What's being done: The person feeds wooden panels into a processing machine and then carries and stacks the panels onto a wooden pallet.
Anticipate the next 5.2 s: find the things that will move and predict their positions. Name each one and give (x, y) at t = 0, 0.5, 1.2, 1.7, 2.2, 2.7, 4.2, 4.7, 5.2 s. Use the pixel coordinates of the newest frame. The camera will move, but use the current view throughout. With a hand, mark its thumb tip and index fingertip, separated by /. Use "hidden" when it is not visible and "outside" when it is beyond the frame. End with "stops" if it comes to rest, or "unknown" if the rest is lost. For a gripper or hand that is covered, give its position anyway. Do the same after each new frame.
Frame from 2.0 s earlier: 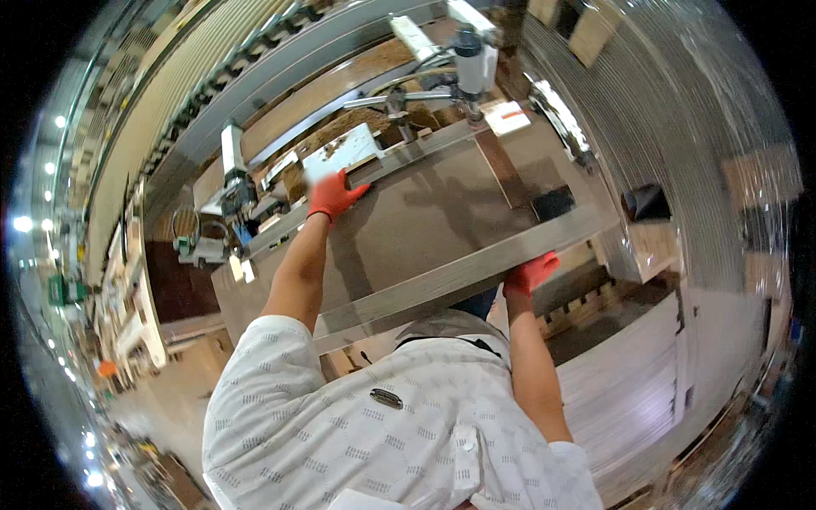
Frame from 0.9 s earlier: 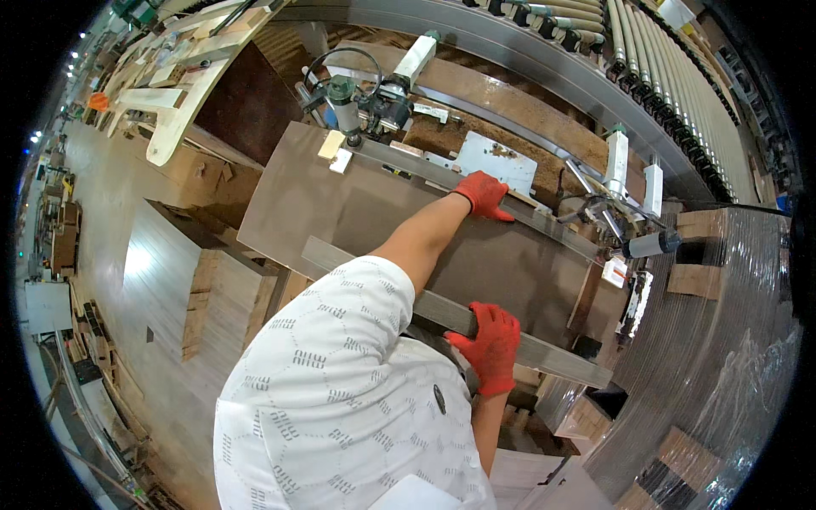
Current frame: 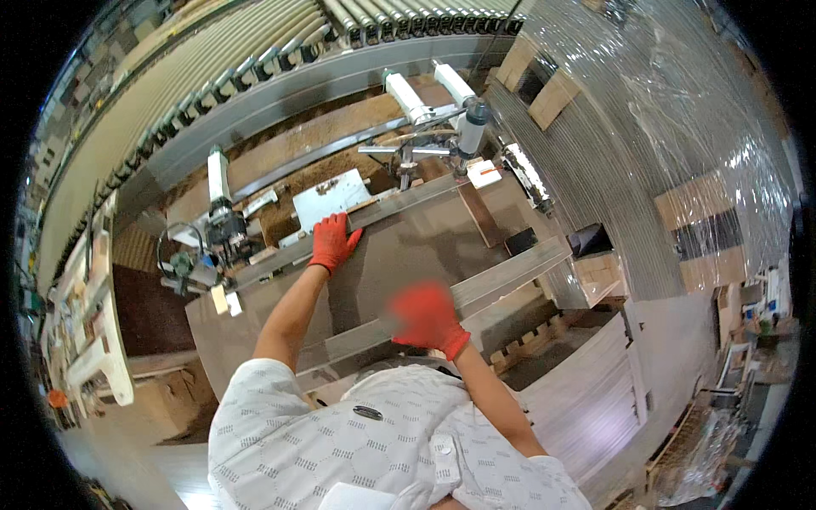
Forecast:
long grey wood-grain strip: (349, 223) (342, 223) (344, 227) (341, 228) (333, 227) (361, 275) (355, 280) stops
long grey wood-grain strip: (427, 310) (427, 310) (427, 310) (427, 310) (427, 310) (427, 310) (427, 310) (411, 293) (340, 239)
left hand: (361, 232)/(344, 220) (346, 234)/(333, 224) (341, 246)/(337, 219) (346, 205)/(329, 170) (324, 243)/(317, 226) (349, 292)/(346, 270) (333, 456)/(192, 441) (431, 344)/(425, 262) (341, 264)/(330, 241)
right hand: (397, 337)/(397, 307) (389, 334)/(390, 304) (391, 337)/(394, 306) (395, 340)/(395, 306) (394, 335)/(396, 306) (397, 341)/(393, 311) (401, 346)/(401, 312) (399, 327)/(397, 291) (414, 287)/(415, 268)

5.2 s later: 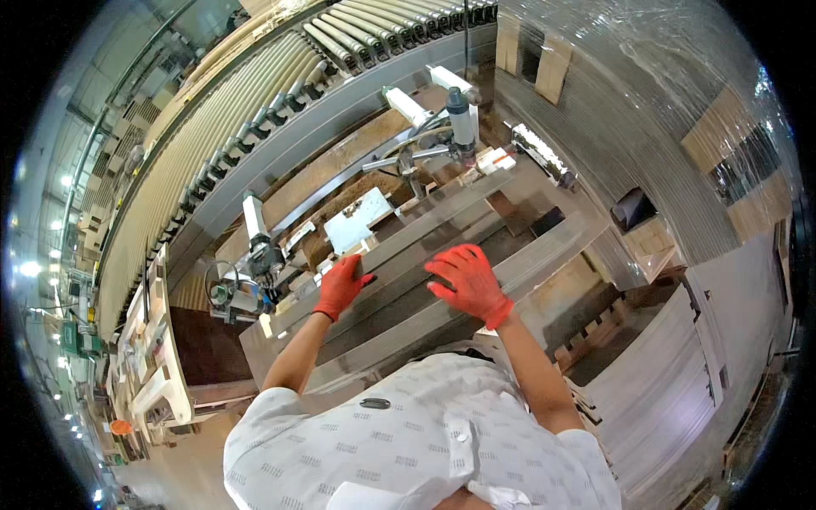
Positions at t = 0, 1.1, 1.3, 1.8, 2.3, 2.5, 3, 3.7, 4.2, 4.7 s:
long grey wood-grain strip: (379, 255) (374, 241) (372, 244) (372, 239) (368, 245) (369, 245) (369, 244) (365, 243) (370, 242) (372, 239)
left hand: (372, 276)/(359, 257) (365, 258)/(355, 245) (367, 257)/(357, 245) (389, 241)/(370, 233) (393, 240)/(373, 238) (393, 239)/(374, 238) (393, 238)/(373, 236) (392, 236)/(371, 234) (392, 239)/(372, 237) (389, 244)/(371, 234)
right hand: (432, 287)/(429, 267) (446, 294)/(449, 279) (445, 293)/(448, 279) (437, 310)/(439, 285) (442, 337)/(430, 309) (445, 338)/(431, 310) (444, 337)/(429, 310) (438, 329)/(427, 305) stops

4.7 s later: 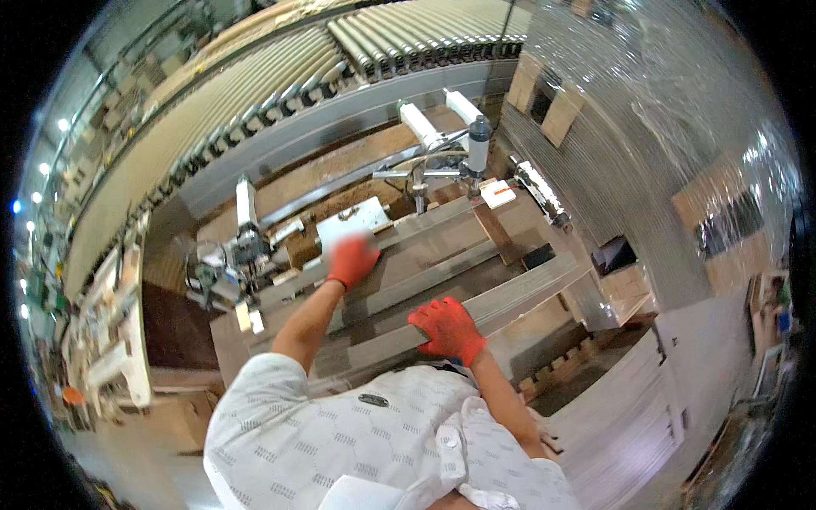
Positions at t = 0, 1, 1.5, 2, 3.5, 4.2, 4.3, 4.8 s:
long grey wood-grain strip: (363, 247) (355, 246) (381, 282) (363, 303) (377, 310) stops
long grey wood-grain strip: (427, 330) (427, 330) (427, 330) (427, 330) (366, 251) (353, 261) stops
left hand: (380, 255)/(363, 242) (361, 260)/(352, 243) (395, 293)/(386, 270) (369, 322)/(362, 302) (362, 264)/(353, 248) (382, 256)/(361, 252) stops
right hand: (421, 347)/(417, 322) (419, 348)/(413, 325) (421, 349)/(418, 326) (419, 349)/(418, 324) (428, 320)/(434, 300) (442, 347)/(435, 320) stops

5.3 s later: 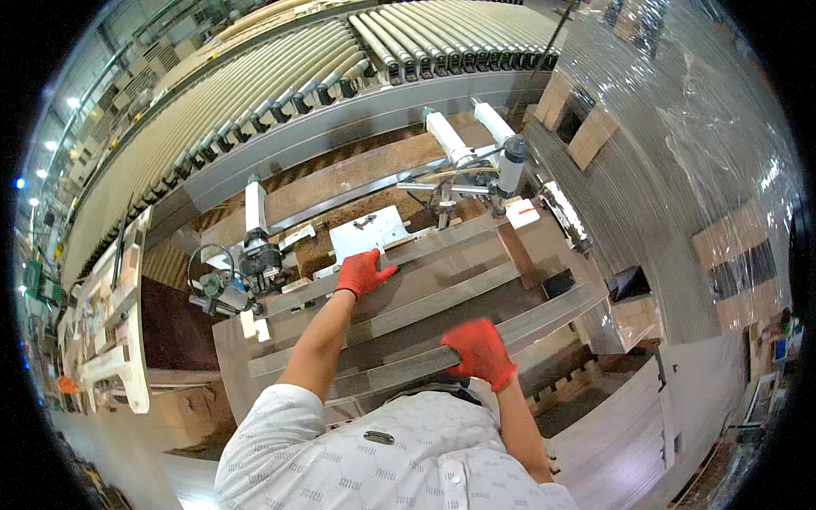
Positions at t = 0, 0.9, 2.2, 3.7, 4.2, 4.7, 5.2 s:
long grey wood-grain strip: (375, 264) (371, 261) (385, 303) (385, 316) stops
long grey wood-grain strip: (431, 361) (431, 361) (431, 361) (364, 270) stops
left hand: (396, 267)/(374, 262) (393, 264)/(372, 258) (396, 317)/(389, 292) (362, 281)/(354, 262) (380, 273)/(368, 260) (396, 271)/(373, 265) (395, 270)/(373, 263)
right hand: (450, 367)/(449, 342) (449, 364)/(447, 341) (448, 368)/(446, 347) (447, 346)/(453, 329) (449, 344)/(455, 330) (456, 338)/(459, 329) (456, 335)/(461, 327)

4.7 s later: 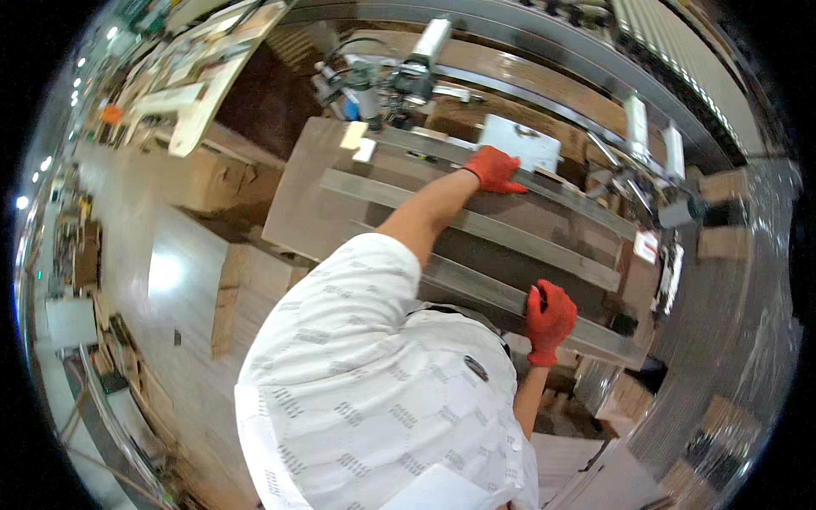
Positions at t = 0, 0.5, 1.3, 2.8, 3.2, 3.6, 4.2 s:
long grey wood-grain strip: (495, 170) (493, 170) (493, 165) (508, 165) (515, 213) (489, 225) (491, 227)
long grey wood-grain strip: (472, 283) (472, 283) (472, 283) (472, 283) (472, 283) (472, 283) (483, 172)
left hand: (521, 192)/(503, 170) (522, 190)/(505, 168) (522, 188)/(505, 165) (509, 177)/(510, 155) (500, 226)/(507, 199) (477, 241)/(494, 211) (490, 192)/(497, 169)
right hand: (532, 290)/(540, 284) (535, 288)/(542, 285) (536, 283)/(541, 283) (499, 306)/(523, 287) (503, 309)/(525, 292) (501, 313)/(522, 291) (537, 285)/(552, 274)

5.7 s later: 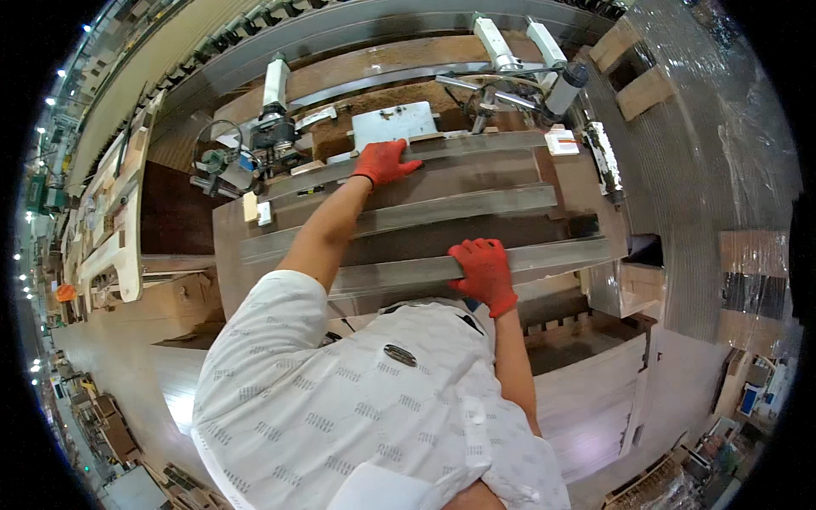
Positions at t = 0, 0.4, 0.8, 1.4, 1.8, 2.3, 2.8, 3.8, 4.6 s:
long grey wood-grain strip: (388, 156) (391, 156) (391, 157) (393, 152) (398, 155) (392, 156) (404, 166) (413, 212) (413, 212)
long grey wood-grain strip: (431, 269) (431, 269) (431, 269) (431, 269) (431, 269) (431, 269) (431, 269) (414, 184) (377, 160)
left hand: (419, 164)/(399, 153) (419, 162)/(398, 152) (417, 165)/(397, 155) (418, 160)/(398, 150) (415, 164)/(394, 154) (401, 164)/(391, 146) (409, 180)/(404, 160) (410, 204)/(403, 174) (370, 171)/(366, 151)
right hand: (453, 281)/(453, 254) (451, 281)/(452, 253) (449, 276)/(451, 248) (450, 280)/(450, 249) (458, 286)/(449, 265) (458, 290)/(453, 260) (454, 290)/(456, 259) (464, 231)/(478, 203) (464, 258)/(475, 239)

